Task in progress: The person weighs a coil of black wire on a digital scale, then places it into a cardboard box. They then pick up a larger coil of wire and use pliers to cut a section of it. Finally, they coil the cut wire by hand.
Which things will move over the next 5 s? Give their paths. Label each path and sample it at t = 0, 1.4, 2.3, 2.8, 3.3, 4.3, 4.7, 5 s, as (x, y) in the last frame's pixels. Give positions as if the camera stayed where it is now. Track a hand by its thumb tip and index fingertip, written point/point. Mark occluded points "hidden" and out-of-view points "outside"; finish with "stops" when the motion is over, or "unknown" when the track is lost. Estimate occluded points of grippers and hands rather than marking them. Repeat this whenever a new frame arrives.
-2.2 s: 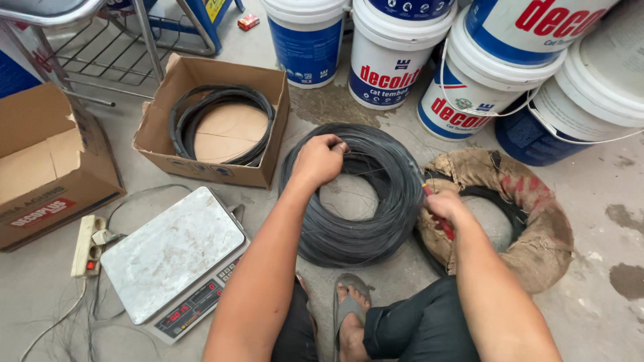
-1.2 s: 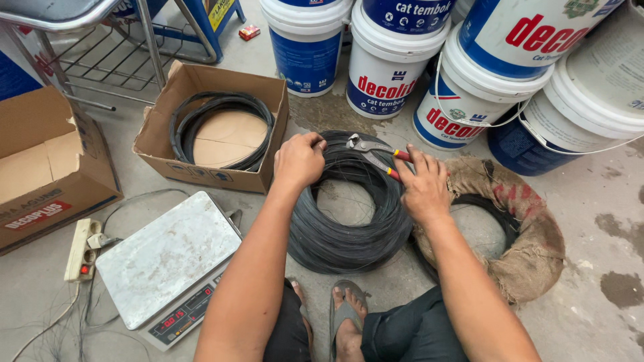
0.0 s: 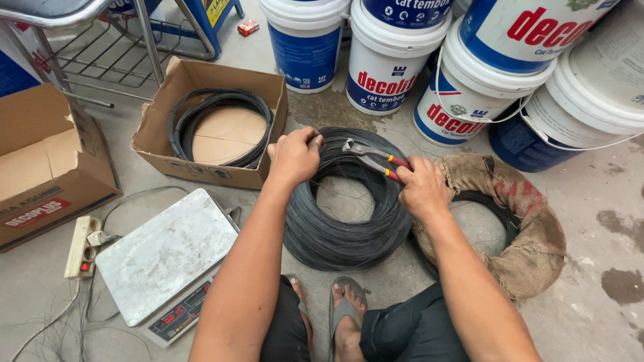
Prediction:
red-handled cutting pliers: (377, 159) (389, 183) (384, 149) (380, 120) (279, 172) (12, 335) (48, 313) (53, 318)
short thin piece of tie wire: hidden (259, 130) (254, 128) (239, 142) (221, 184) outside outside outside
left hand: (318, 139)/(321, 142) (273, 124)/(267, 130) (269, 123)/(264, 132) (250, 131)/(244, 143) (215, 165)/(216, 182) outside outside outside
right hand: (408, 185)/(403, 179) (394, 204)/(409, 194) (354, 207)/(372, 201) (397, 127)/(381, 145) (278, 207)/(272, 197) outside/(44, 359) (73, 361)/(64, 343) (87, 358)/(80, 343)

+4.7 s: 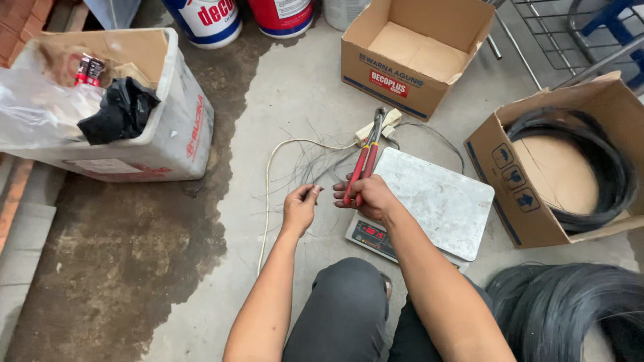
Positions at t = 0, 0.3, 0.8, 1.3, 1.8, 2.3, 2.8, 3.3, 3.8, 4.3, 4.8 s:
red-handled cutting pliers: (366, 158) (360, 159) (406, 180) (626, 262) outside outside outside outside outside outside outside
left hand: (317, 188)/(320, 187) (313, 183)/(300, 176) (388, 168)/(382, 170) (561, 243)/(539, 229) outside outside outside outside outside outside outside
right hand: (347, 197)/(346, 178) (350, 204)/(348, 187) (384, 214)/(387, 206) (513, 276)/(520, 270) outside outside outside outside outside outside outside

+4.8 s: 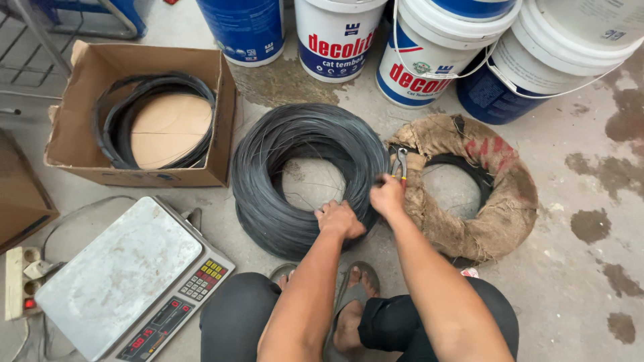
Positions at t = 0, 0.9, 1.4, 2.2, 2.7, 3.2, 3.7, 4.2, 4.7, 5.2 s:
left hand: (358, 215)/(345, 209) (328, 250)/(321, 221) (334, 258)/(323, 219) (324, 256)/(315, 228) (296, 226)/(296, 217) (287, 211)/(257, 224) (278, 228)/(263, 229) (278, 214)/(257, 226) (275, 209)/(263, 220) (275, 192)/(254, 214)
right hand: (374, 188)/(374, 181) (347, 191)/(347, 183) (367, 171)/(368, 170) (351, 273)/(355, 241) (327, 246)/(328, 222) (314, 206)/(312, 199) (288, 228)/(295, 207) (287, 220)/(290, 208) (282, 232)/(293, 206) (295, 227)/(306, 220)

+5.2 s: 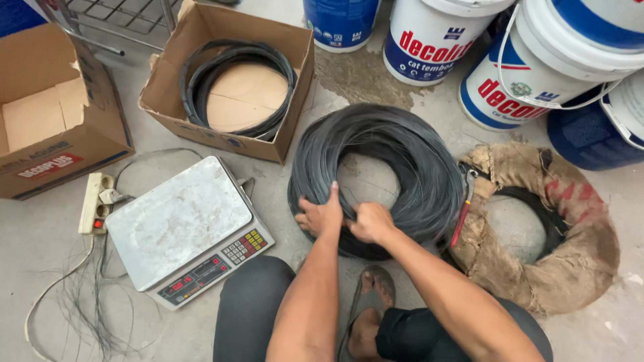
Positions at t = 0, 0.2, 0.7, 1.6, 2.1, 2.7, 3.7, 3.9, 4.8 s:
small bundle of black wire loops: (370, 166) (373, 162) (374, 170) (376, 170) (375, 167) (373, 165) (382, 158) (377, 160) (382, 153)
left hand: (334, 182)/(307, 197) (314, 173)/(300, 190) (313, 187)/(293, 193) (326, 198)/(311, 192) (298, 174)/(306, 184) (318, 183)/(301, 182) (317, 149)/(305, 152) (317, 157)/(307, 158) (345, 139)/(340, 142)
right hand: (345, 221)/(356, 216) (325, 215)/(334, 211) (335, 224)/(346, 224) (333, 226)/(345, 213) (338, 209)/(345, 210) (344, 216)/(357, 212) (337, 210)/(333, 199) (335, 218)/(334, 205) (317, 208)/(332, 179)

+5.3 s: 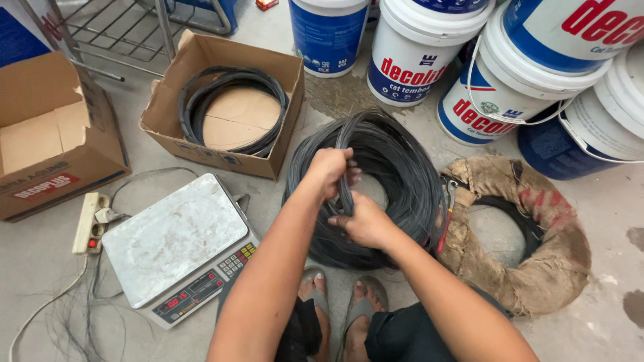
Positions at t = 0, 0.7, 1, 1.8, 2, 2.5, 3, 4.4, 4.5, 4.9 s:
small bundle of black wire loops: (367, 169) (364, 173) (373, 176) (492, 135) (497, 115) (418, 152) (397, 154) (366, 191) stops
left hand: (354, 152)/(350, 156) (331, 133)/(333, 150) (319, 143)/(325, 164) (299, 179)/(295, 185) (306, 181)/(296, 184) (391, 149)/(385, 147) (406, 132)/(400, 135) (297, 193)/(294, 194) (293, 188)/(293, 194) (299, 190)/(288, 183)
right hand: (328, 220)/(336, 213) (347, 245)/(351, 213) (342, 211)/(337, 197) (495, 164)/(518, 176) (442, 162)/(473, 171) (383, 157)/(399, 162) (368, 166)/(373, 164) (344, 260)/(349, 260) (342, 258)/(349, 257) (336, 255)/(341, 245)

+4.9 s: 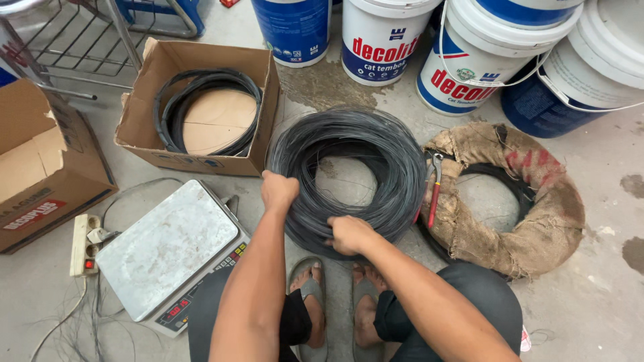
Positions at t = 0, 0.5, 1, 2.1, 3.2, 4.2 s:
small bundle of black wire loops: (347, 173) (355, 161) (361, 134) (411, 99) (356, 117) (338, 118)
left hand: (284, 183)/(273, 178) (316, 146)/(300, 149) (299, 177)/(283, 166) (325, 170)/(285, 149) (353, 100)/(355, 124) (303, 82)/(307, 115)
right hand: (327, 243)/(332, 232) (320, 228)/(319, 215) (351, 171)/(352, 172) (425, 97)/(432, 106) (393, 180)/(433, 127) (395, 197)/(434, 207)

